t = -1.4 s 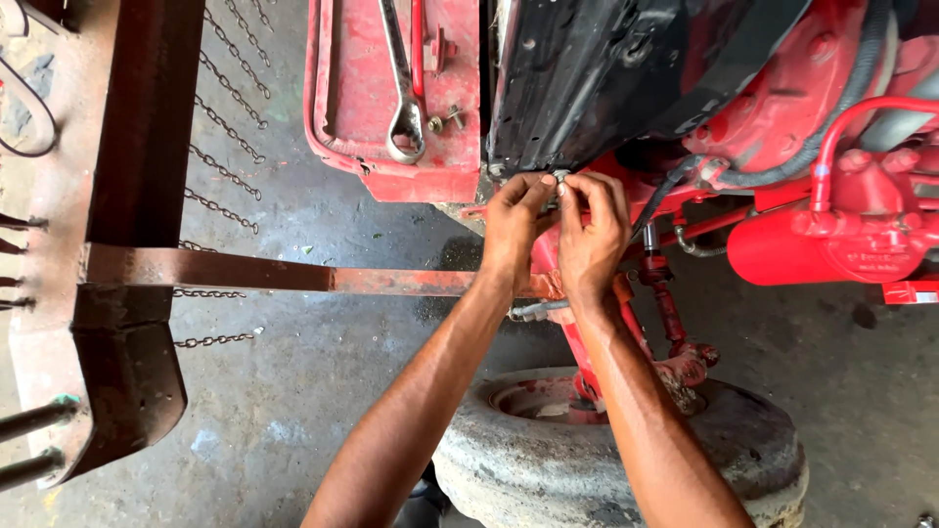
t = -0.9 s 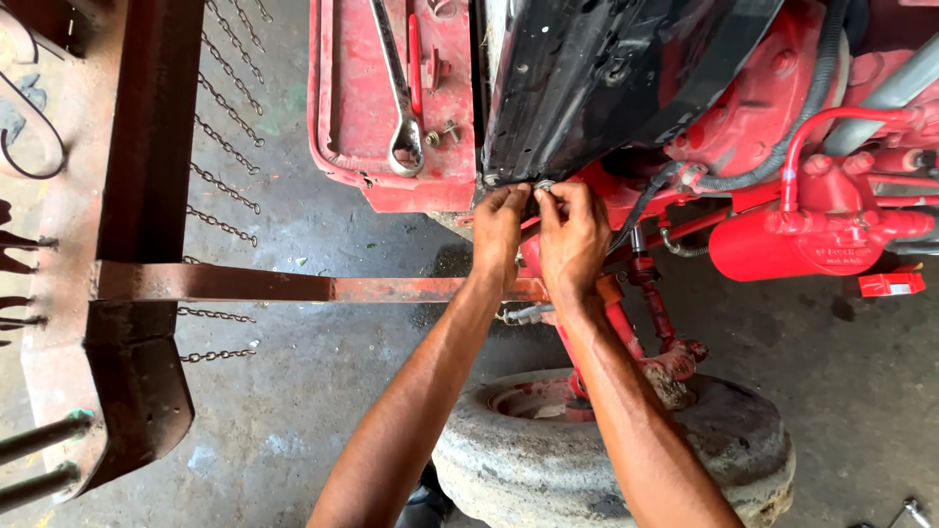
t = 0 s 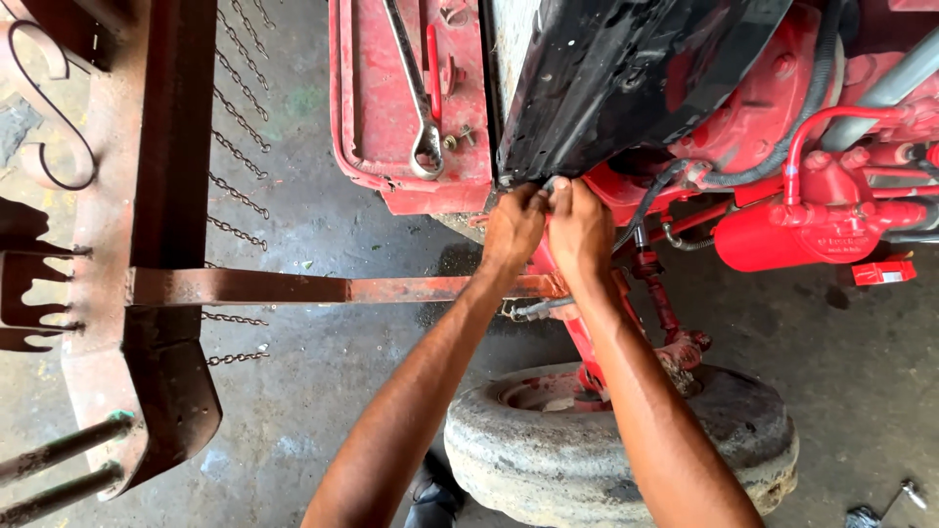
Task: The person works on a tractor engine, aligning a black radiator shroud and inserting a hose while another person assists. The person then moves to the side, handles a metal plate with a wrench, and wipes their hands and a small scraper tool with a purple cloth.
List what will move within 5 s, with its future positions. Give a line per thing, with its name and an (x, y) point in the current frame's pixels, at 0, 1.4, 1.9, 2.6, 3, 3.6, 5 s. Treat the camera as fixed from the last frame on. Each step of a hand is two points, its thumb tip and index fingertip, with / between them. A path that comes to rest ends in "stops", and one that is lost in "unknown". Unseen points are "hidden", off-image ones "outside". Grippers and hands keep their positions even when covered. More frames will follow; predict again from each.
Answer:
black radiator with fan shroud: (631, 73) (631, 73) (631, 73) (631, 73) (631, 73) (631, 73) (639, 26)
left hand: (541, 189)/(545, 189) (532, 197)/(544, 188) (531, 192)/(540, 188) (530, 193)/(534, 190) (525, 194)/(532, 191) (535, 203)/(528, 200) (547, 185)/(551, 190)
right hand: (561, 181)/(555, 193) (556, 189)/(558, 194) (556, 190)/(549, 195) (558, 182)/(553, 194) (558, 183)/(562, 197) (601, 183)/(610, 180) (617, 160)/(629, 136)

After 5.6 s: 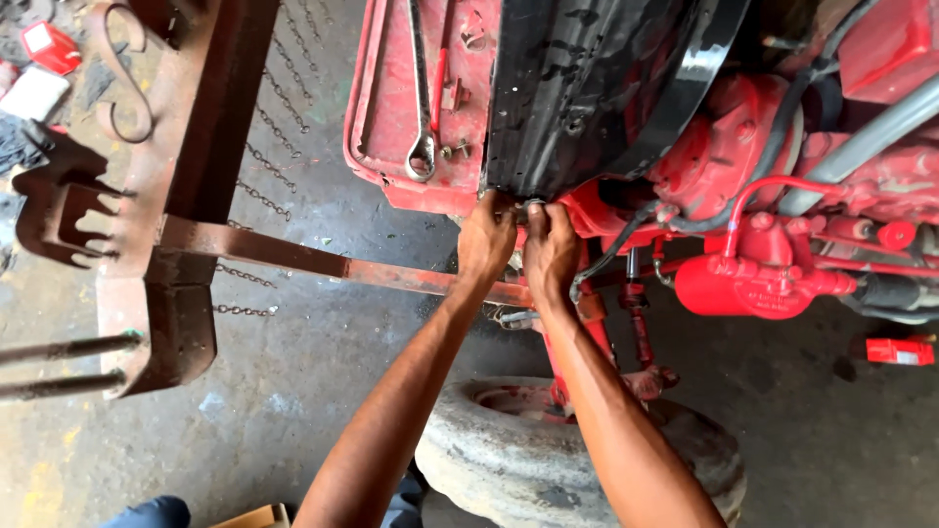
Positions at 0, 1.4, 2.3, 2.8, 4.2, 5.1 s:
black radiator with fan shroud: (602, 91) (604, 50) (604, 50) (604, 50) outside outside
small brass-coloured bolt: (464, 147) hidden (486, 256) (522, 252) (571, 139) (554, 155)
small brass-coloured bolt: (448, 151) hidden (478, 249) hidden hidden hidden
left hand: (509, 205)/(508, 201) (464, 154)/(465, 131) (467, 236)/(474, 243) (506, 239)/(521, 246) (734, 84)/(741, 80) (724, 90)/(758, 76)
right hand: (533, 210)/(534, 215) (538, 211)/(526, 214) (541, 208)/(528, 220) (540, 275)/(541, 246) (566, 154)/(577, 151) (573, 156)/(571, 157)

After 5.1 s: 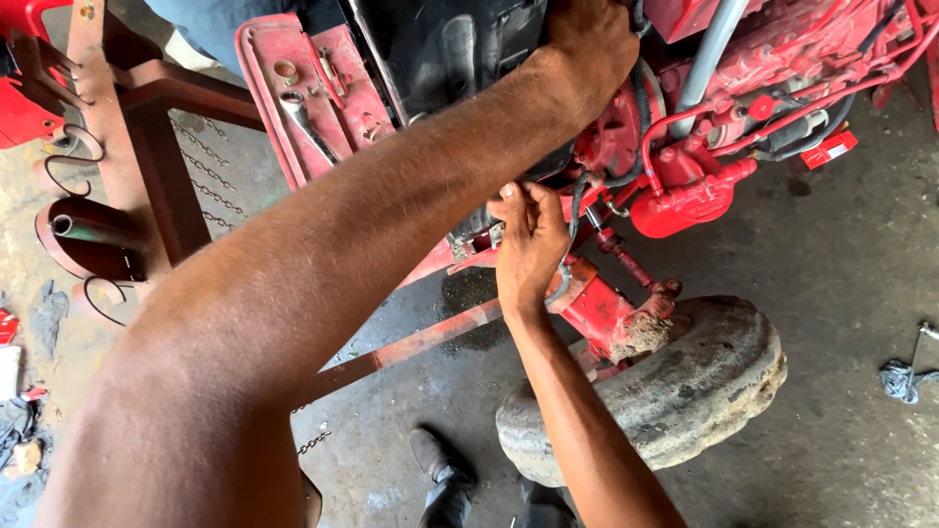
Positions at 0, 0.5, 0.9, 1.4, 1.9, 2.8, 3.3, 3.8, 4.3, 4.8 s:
left hand: (586, 74)/(603, 51) (575, 83)/(595, 54) (582, 79)/(596, 49) (579, 93)/(591, 67) (593, 86)/(603, 62) (581, 98)/(593, 62) (611, 95)/(616, 87) (462, 227)/(477, 225) (498, 215)/(511, 207) (490, 206)/(506, 205)
right hand: (513, 190)/(511, 189) (506, 184)/(500, 200) (505, 187)/(503, 199) (503, 189)/(504, 195) (511, 186)/(498, 198) (512, 188)/(497, 204) (518, 195)/(515, 204) (512, 184)/(506, 200) (508, 179)/(500, 200) (512, 177)/(506, 194)

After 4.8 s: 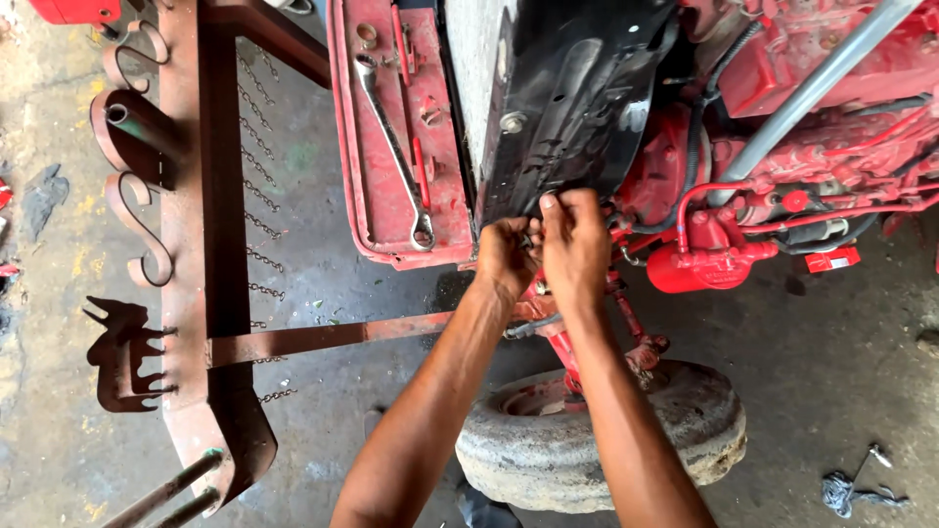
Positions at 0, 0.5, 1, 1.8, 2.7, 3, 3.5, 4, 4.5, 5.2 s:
black radiator with fan shroud: (572, 100) (572, 100) (572, 100) (572, 100) (572, 100) (572, 100) outside outside outside outside
small brass-coloured bolt: hidden hidden hidden hidden (621, 235) hidden hidden hidden (605, 153) (597, 144)
left hand: (523, 217)/(539, 221) (520, 220)/(536, 223) (522, 220)/(526, 224) (503, 223)/(516, 219) (622, 218)/(620, 199) (721, 127)/(739, 82) (641, 72)/(629, 63) (653, 85)/(641, 61) (665, 77)/(649, 65) (678, 56)/(649, 52)
right hand: (558, 195)/(546, 210) (556, 194)/(543, 208) (556, 196)/(537, 210) (551, 194)/(536, 209) (638, 257)/(635, 238) (693, 190)/(700, 174) (631, 146)/(636, 138) (643, 136)/(643, 129) (615, 161)/(623, 142) (603, 149)/(607, 147)

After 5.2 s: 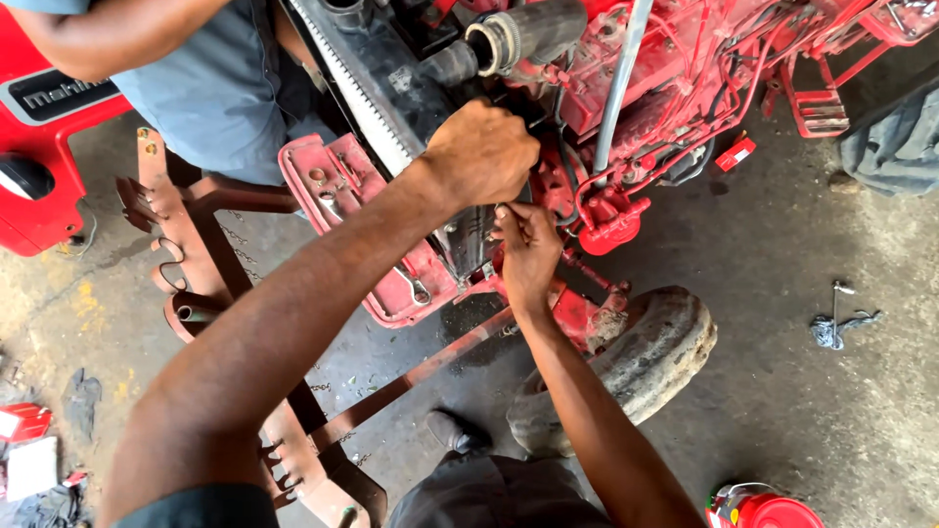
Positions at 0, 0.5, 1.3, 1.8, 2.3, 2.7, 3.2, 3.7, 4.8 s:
right hand: (503, 212)/(505, 208) (500, 202)/(492, 215) (504, 203)/(501, 221) (491, 214)/(490, 221) (498, 203)/(501, 213) (493, 211)/(507, 203) (500, 200)/(495, 219) (499, 200)/(492, 213) (490, 207)/(494, 201)

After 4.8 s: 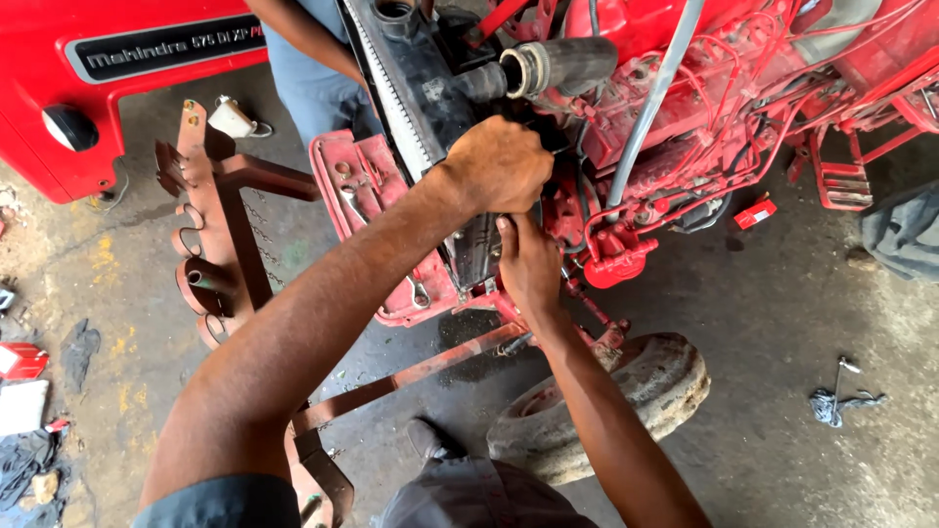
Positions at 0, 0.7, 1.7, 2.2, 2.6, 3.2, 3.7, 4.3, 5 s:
black radiator with fan shroud: (452, 144) (477, 164) (471, 175) (473, 183) (471, 185) (481, 180) (507, 175) (482, 191) (482, 191)
dark rubber radiator hose: (565, 65) (565, 65) (568, 56) (565, 39) (561, 42) (566, 45) (619, 72) stops
left hand: (530, 184)/(521, 177) (528, 146)/(514, 106) (487, 113)/(490, 50) (493, 112)/(488, 51) (498, 114)/(487, 52) (509, 98)/(496, 68) (530, 220)/(503, 184) (529, 318)/(533, 305) (506, 307)/(508, 308)
right hand: (503, 222)/(508, 218) (530, 195)/(532, 187) (515, 85)/(534, 30) (506, 59)/(527, 15) (497, 53)/(522, 15) (536, 54)/(546, 12) (598, 232)/(575, 223) (648, 368)/(610, 356) (536, 314)/(531, 317)

